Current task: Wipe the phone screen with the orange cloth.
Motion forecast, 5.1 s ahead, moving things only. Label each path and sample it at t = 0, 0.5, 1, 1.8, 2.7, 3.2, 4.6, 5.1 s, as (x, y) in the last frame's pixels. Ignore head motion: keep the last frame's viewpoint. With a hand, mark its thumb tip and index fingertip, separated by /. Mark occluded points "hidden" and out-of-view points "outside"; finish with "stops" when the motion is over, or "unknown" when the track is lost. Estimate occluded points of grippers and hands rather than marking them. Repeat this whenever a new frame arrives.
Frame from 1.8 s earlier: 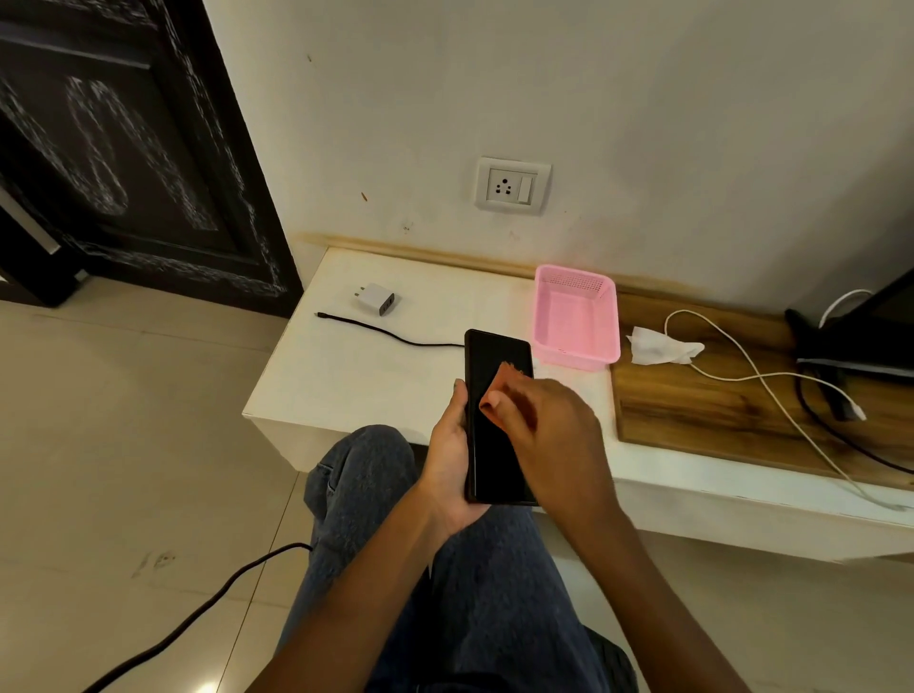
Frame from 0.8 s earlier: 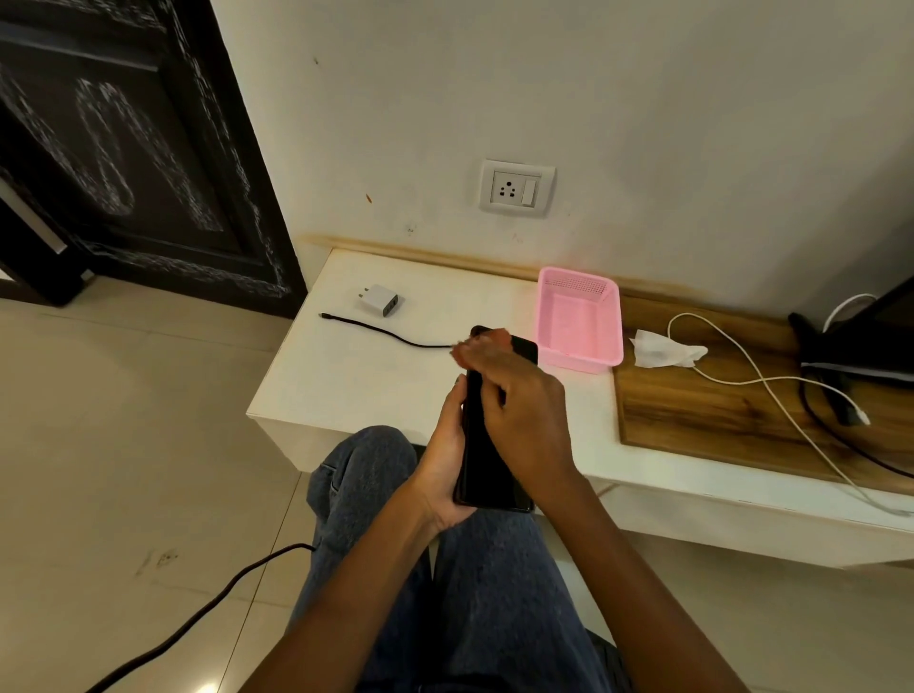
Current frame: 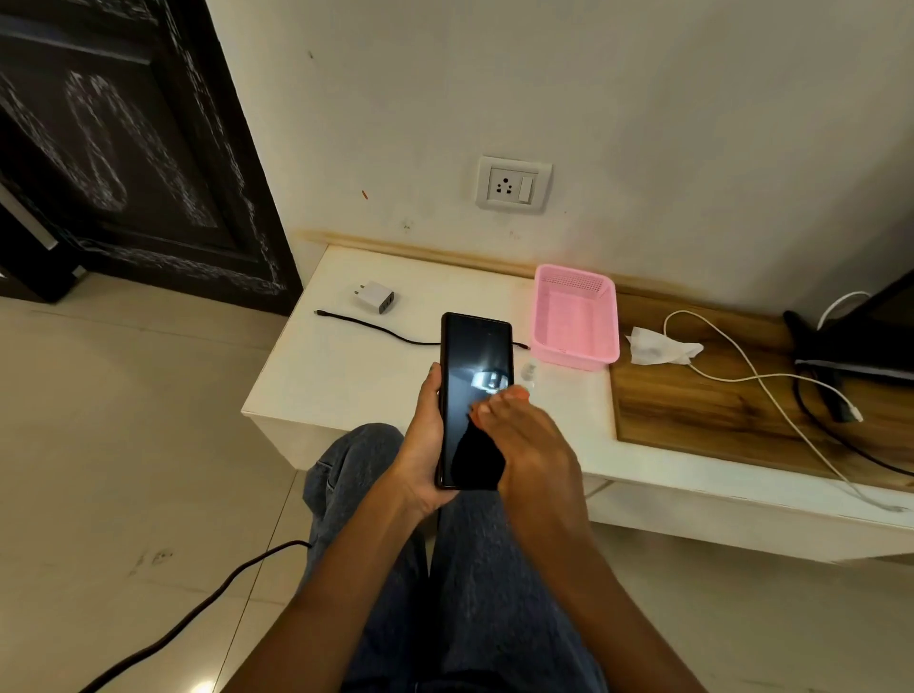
black smartphone: (476, 402) (475, 392) (468, 375) (463, 393) (450, 382) (448, 383) (442, 388) (440, 389)
orange cloth: (507, 397) (488, 446) (469, 375) (491, 392) (519, 461) (503, 440) (474, 412) (501, 404)
left hand: (445, 366)/(510, 390) (439, 360)/(507, 388) (436, 346)/(481, 370) (427, 360)/(495, 379) (406, 353)/(466, 364) (412, 355)/(456, 378) (418, 359)/(414, 365) (501, 400)/(493, 398)
right hand: (500, 455)/(486, 414) (484, 483)/(466, 464) (484, 461)/(498, 425) (506, 444)/(487, 397) (531, 443)/(508, 433) (486, 404)/(483, 404) (468, 402)/(472, 399) (500, 388)/(507, 383)

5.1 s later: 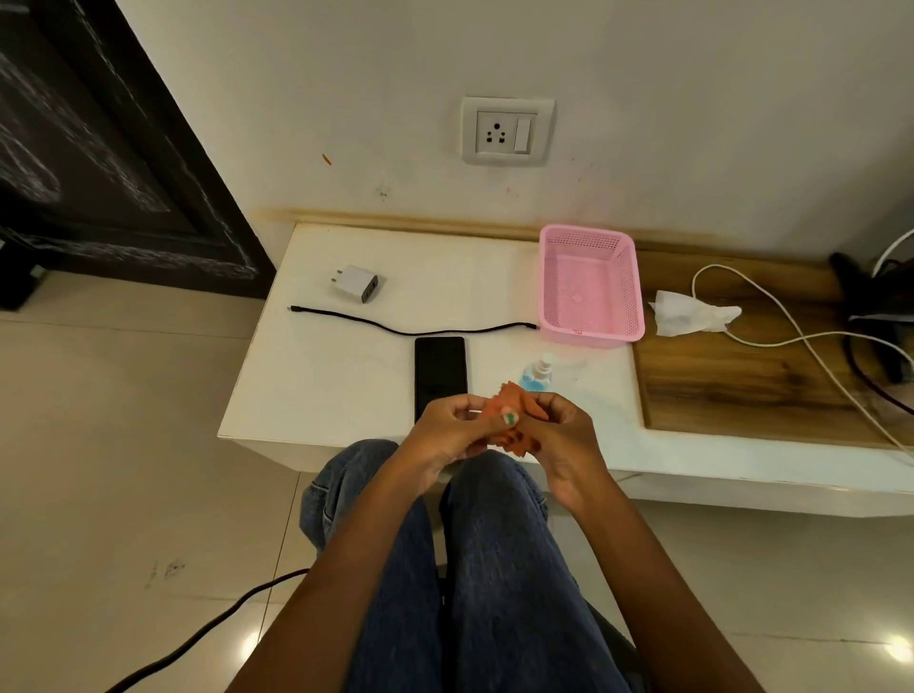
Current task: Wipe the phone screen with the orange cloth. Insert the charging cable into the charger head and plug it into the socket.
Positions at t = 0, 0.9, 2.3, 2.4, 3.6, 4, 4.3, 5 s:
orange cloth: (513, 419) (587, 423) hidden hidden hidden hidden hidden (571, 413)
white charger head: (357, 283) (357, 283) (357, 283) (357, 283) (307, 345) (307, 346) (329, 330) (435, 172)
black charging cable: (413, 334) (413, 334) (413, 334) (413, 334) (413, 334) (413, 322) (343, 231) (611, 468)
left hand: (512, 416)/(503, 409) (579, 421)/(574, 422) (364, 309)/(360, 299) (358, 302)/(353, 294) (287, 328)/(301, 346) (288, 328)/(296, 346) (304, 315)/(332, 327) (410, 101)/(465, 155)
right hand: (510, 399)/(518, 392) (613, 415)/(616, 400) (393, 297)/(387, 284) (382, 294)/(382, 272) (321, 301)/(322, 295) (321, 302)/(320, 301) (346, 239)/(326, 231) (559, 162)/(547, 123)

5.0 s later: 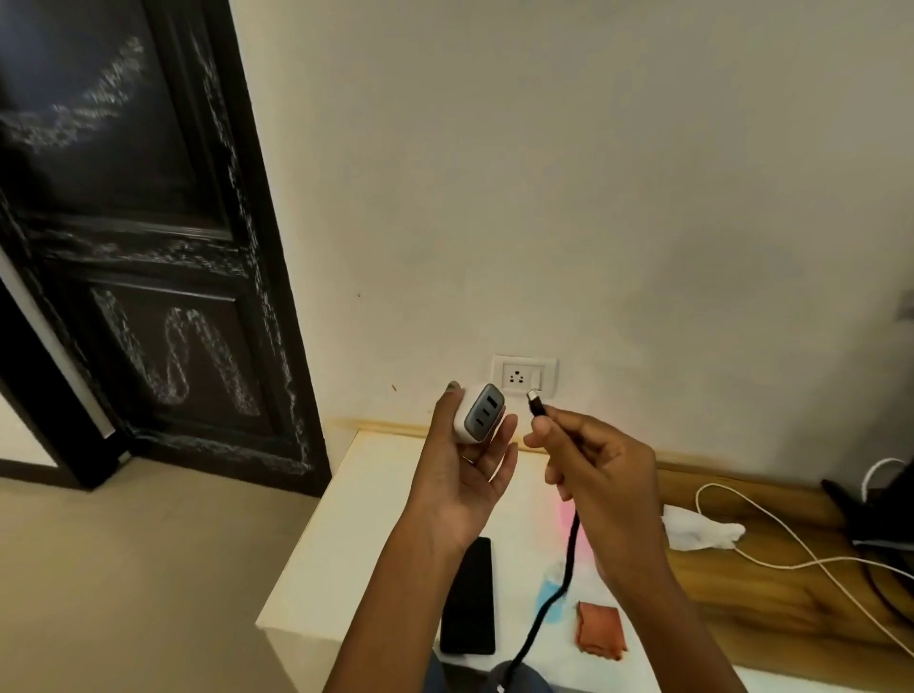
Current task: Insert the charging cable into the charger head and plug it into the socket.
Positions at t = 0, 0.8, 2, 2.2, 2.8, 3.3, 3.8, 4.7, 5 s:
white charger head: (478, 413) (503, 419) (485, 431) (493, 443) (502, 440) (508, 443) (516, 407) (514, 386) (515, 381)
black charging cable: (568, 572) (781, 625) (677, 582) (688, 597) (581, 597) (553, 576) (534, 503) (538, 484) (560, 487)
left hand: (470, 386)/(496, 408) (494, 385)/(518, 406) (485, 408)/(482, 422) (496, 416)/(498, 435) (509, 422)/(505, 431) (504, 428)/(505, 433) (504, 423)/(515, 405) (507, 392)/(501, 383) (507, 382)/(489, 370)
right hand: (539, 421)/(533, 405) (535, 442)/(535, 442) (522, 453)/(525, 463) (516, 459)/(519, 468) (508, 467)/(519, 480) (513, 459)/(528, 421) (518, 423)/(528, 404) (519, 392)/(536, 386) (520, 383)/(553, 381)

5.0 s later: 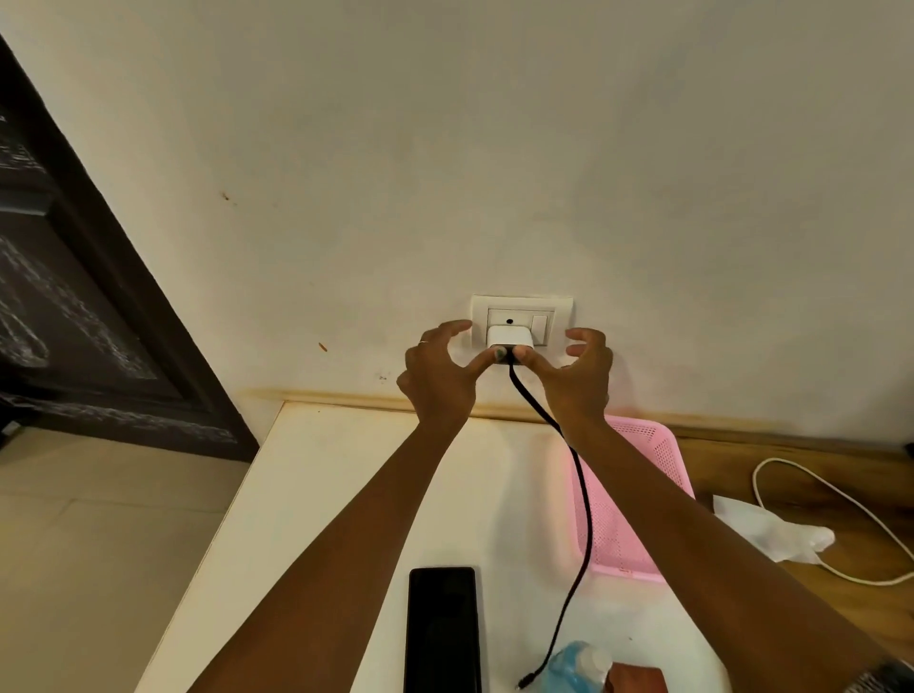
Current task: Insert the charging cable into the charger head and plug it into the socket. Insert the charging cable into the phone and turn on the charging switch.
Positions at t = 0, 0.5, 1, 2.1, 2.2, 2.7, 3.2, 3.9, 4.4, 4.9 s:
black smartphone: (443, 642) (443, 642) (443, 642) (437, 639) (433, 629) (440, 615) (456, 600) (458, 606) (455, 603) (432, 593)
black charging cable: (588, 522) (600, 509) (609, 563) (527, 616) (530, 627) (480, 600) (445, 567) (449, 550) (448, 547) (461, 557)
left hand: (496, 340)/(467, 320) (493, 347)/(472, 337) (472, 475)/(445, 465) (481, 639)/(393, 631) (472, 614)/(399, 627) (478, 593)/(458, 613) (422, 568)/(460, 595) (438, 621)/(464, 605) (418, 616)/(452, 604) (380, 582)/(419, 588)
right hand: (518, 341)/(568, 334) (515, 348)/(538, 360) (512, 459)/(521, 483) outside outside outside outside outside outside outside

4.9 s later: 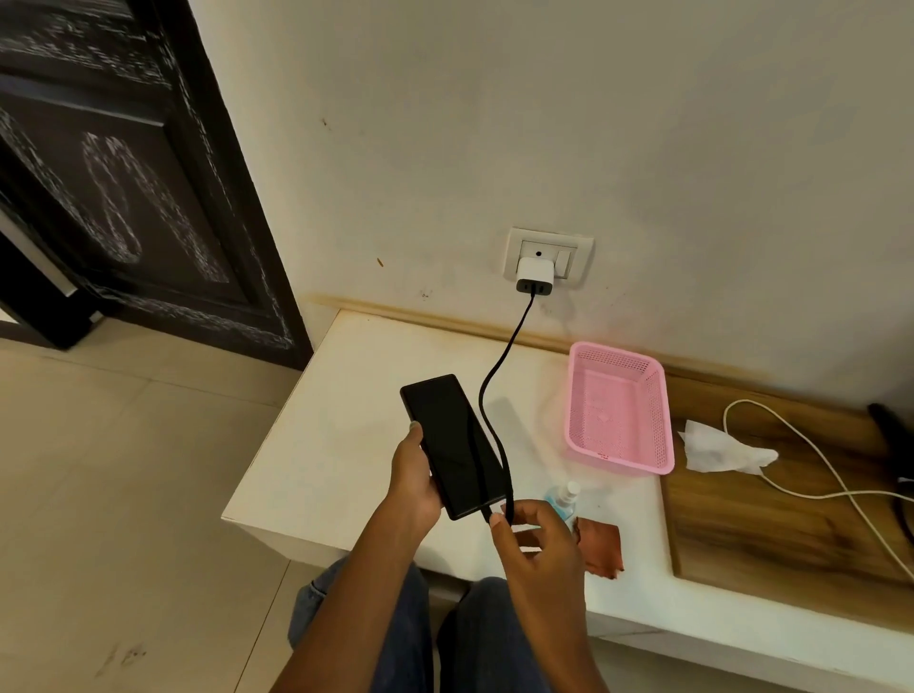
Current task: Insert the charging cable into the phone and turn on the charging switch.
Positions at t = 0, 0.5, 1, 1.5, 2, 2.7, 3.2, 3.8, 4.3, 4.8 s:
black smartphone: (454, 446) (442, 433) (441, 427) (425, 431) (412, 418) (406, 427) (412, 422) (416, 427) stops
black charging cable: (483, 407) (477, 408) (478, 406) (473, 414) (454, 396) (466, 391) (457, 386) (473, 403) stops
left hand: (422, 423)/(449, 429) (408, 412)/(438, 418) (408, 407)/(436, 414) (394, 408)/(421, 414) (382, 398)/(410, 401) (372, 415)/(399, 412) (378, 409)/(405, 412) (385, 408)/(412, 411) stops
right hand: (495, 514)/(508, 504) (541, 409)/(542, 399) (517, 301)/(518, 319) (529, 305)/(528, 310) (486, 360)/(489, 349) (442, 501)/(461, 494) (437, 502)/(455, 493) (569, 335)/(565, 274) (542, 346)/(556, 274) (546, 350)/(553, 276)

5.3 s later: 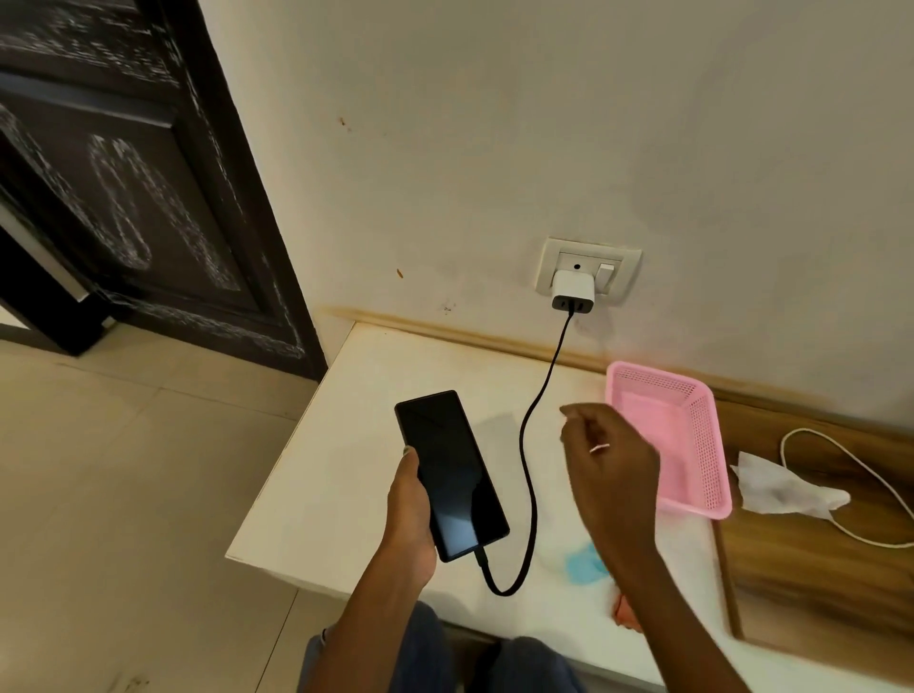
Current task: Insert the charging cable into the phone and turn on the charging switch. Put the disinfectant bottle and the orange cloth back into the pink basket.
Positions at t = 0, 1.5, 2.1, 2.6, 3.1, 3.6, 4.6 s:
black smartphone: (451, 474) (419, 493) (430, 511) stops
black charging cable: (523, 450) (596, 443) (614, 442) (605, 443) stops
small blue disinfectant bottle: (587, 564) (587, 564) (587, 564) (587, 564) (587, 564) (603, 567) (672, 409)
left hand: (415, 446)/(449, 457) (395, 491)/(414, 483) (414, 519)/(427, 517) (420, 519)/(417, 520) (523, 560)/(522, 544) (617, 586)/(593, 545) (680, 485)/(657, 439)
right hand: (575, 418)/(562, 411) (482, 558)/(482, 556) (507, 539)/(501, 539) (513, 550)/(508, 545) (615, 613)/(611, 603) (596, 552)/(620, 532) (669, 397)/(691, 388)

